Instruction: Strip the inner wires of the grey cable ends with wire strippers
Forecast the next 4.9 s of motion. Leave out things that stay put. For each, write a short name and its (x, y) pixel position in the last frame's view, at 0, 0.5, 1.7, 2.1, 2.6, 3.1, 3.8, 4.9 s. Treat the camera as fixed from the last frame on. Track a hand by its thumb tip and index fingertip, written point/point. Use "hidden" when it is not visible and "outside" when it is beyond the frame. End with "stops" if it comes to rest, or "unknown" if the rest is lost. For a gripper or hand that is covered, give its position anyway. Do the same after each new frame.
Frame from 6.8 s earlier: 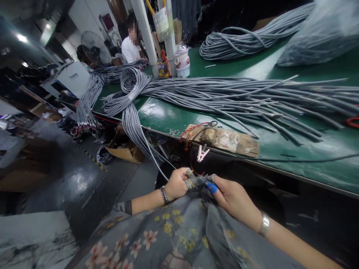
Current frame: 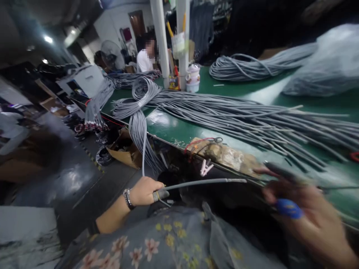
grey cable: (182, 185) (195, 194) (197, 198) (195, 188) (194, 189) (197, 193) (193, 188) (197, 194)
left hand: (169, 193)/(157, 197) (195, 204)/(193, 200) (196, 198)/(194, 201) (191, 190)/(189, 192) (197, 192)/(191, 193) (198, 195)/(192, 197) (192, 190)/(190, 192) (199, 196)/(191, 197)
right hand: (271, 188)/(258, 166) (197, 196)/(194, 204) (212, 196)/(217, 208) (215, 204)/(216, 210) (222, 192)/(226, 201) (213, 193)/(219, 205) (218, 191)/(217, 197) (217, 195)/(220, 201)

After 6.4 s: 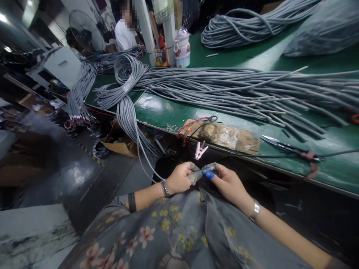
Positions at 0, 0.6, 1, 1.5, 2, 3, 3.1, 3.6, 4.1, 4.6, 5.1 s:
grey cable: (199, 174) (200, 179) (198, 181) (196, 175) (198, 185) (194, 184) (187, 172) (191, 178) (197, 186) stops
left hand: (207, 174)/(198, 174) (202, 180)/(195, 181) (207, 189)/(198, 185) (196, 172)/(190, 178) (199, 184)/(192, 186) (193, 186)/(190, 183) (189, 176)/(186, 174) (191, 180)/(188, 181) (190, 190)/(189, 188) (190, 189)/(189, 187) (188, 187)/(187, 187)
right hand: (201, 172)/(208, 176) (205, 166)/(207, 173) (199, 175)/(208, 183) (204, 180)/(200, 164) (199, 179)/(200, 186) (208, 157)/(213, 170) (210, 155)/(212, 169) (206, 173)/(212, 188) (204, 186)/(198, 186) (204, 187)/(200, 187) (211, 183)/(216, 191)

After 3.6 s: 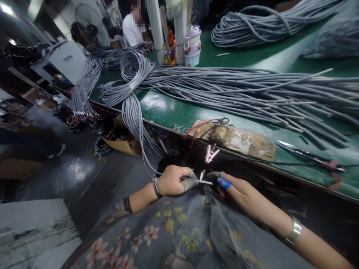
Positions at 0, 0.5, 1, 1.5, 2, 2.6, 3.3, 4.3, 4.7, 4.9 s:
grey cable: (199, 182) (204, 189) (204, 189) (203, 189) (205, 190) (202, 189) (206, 198) (202, 163) (205, 165) (204, 167)
left hand: (199, 184)/(195, 184) (197, 193)/(196, 191) (197, 192)/(196, 190) (194, 190)/(193, 190) (198, 192)/(195, 191) (203, 187)/(196, 187) (202, 212)/(200, 196) (202, 165)/(196, 164) (205, 167)/(197, 165) (203, 170)/(197, 167)
right hand: (218, 178)/(222, 193) (213, 190)/(205, 189) (213, 191)/(207, 191) (221, 188)/(226, 196) (213, 188)/(214, 192) (211, 190)/(204, 175) (204, 186)/(213, 195) (214, 145)/(207, 155) (214, 144)/(206, 155) (218, 145)/(204, 154)

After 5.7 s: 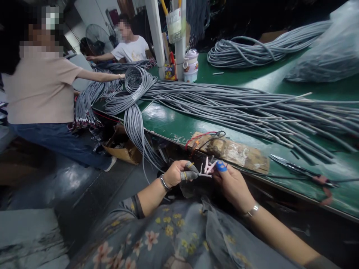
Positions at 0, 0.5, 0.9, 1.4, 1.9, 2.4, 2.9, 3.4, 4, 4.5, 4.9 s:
grey cable: (200, 175) (206, 177) (203, 194) (198, 191) (197, 181) (203, 175) (203, 182) (202, 189) (197, 187) stops
left hand: (199, 177)/(195, 175) (206, 179)/(199, 176) (201, 195)/(197, 193) (203, 199)/(195, 193) (198, 183)/(190, 183) (204, 178)/(197, 178) (203, 185)/(196, 185) (203, 193)/(198, 187) (202, 192)/(193, 189) stops
right hand: (216, 161)/(213, 173) (214, 158)/(205, 167) (221, 166)/(207, 174) (199, 192)/(205, 197) (218, 161)/(207, 174) (216, 159)/(208, 172) (221, 161)/(205, 170) (211, 186)/(212, 196) (216, 188)/(219, 192) (217, 189)/(218, 193) (217, 190)/(219, 195)

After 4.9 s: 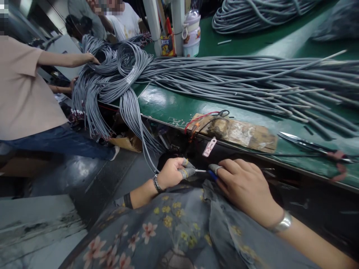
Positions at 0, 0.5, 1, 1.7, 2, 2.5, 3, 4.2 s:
grey cable: (197, 170) (199, 171) (199, 173) (202, 171) (203, 168) (204, 170) (205, 165) (197, 166)
scissors with red-wrapped handles: (315, 147) (315, 147) (315, 147) (315, 147) (315, 147) (315, 147) (315, 147) (217, 173)
left hand: (201, 175)/(194, 173) (203, 177)/(196, 174) (201, 177)/(196, 174) (206, 175)/(195, 174) (205, 170)/(198, 171) (207, 168)/(201, 170) (209, 165)/(200, 166) (195, 168)/(191, 167)
right hand: (216, 172)/(218, 177) (213, 171)/(210, 176) (208, 177)/(210, 184) (211, 169)/(207, 172) (207, 170)/(211, 178) (204, 173)/(209, 181) (236, 174)/(231, 177) (218, 174)/(224, 181)

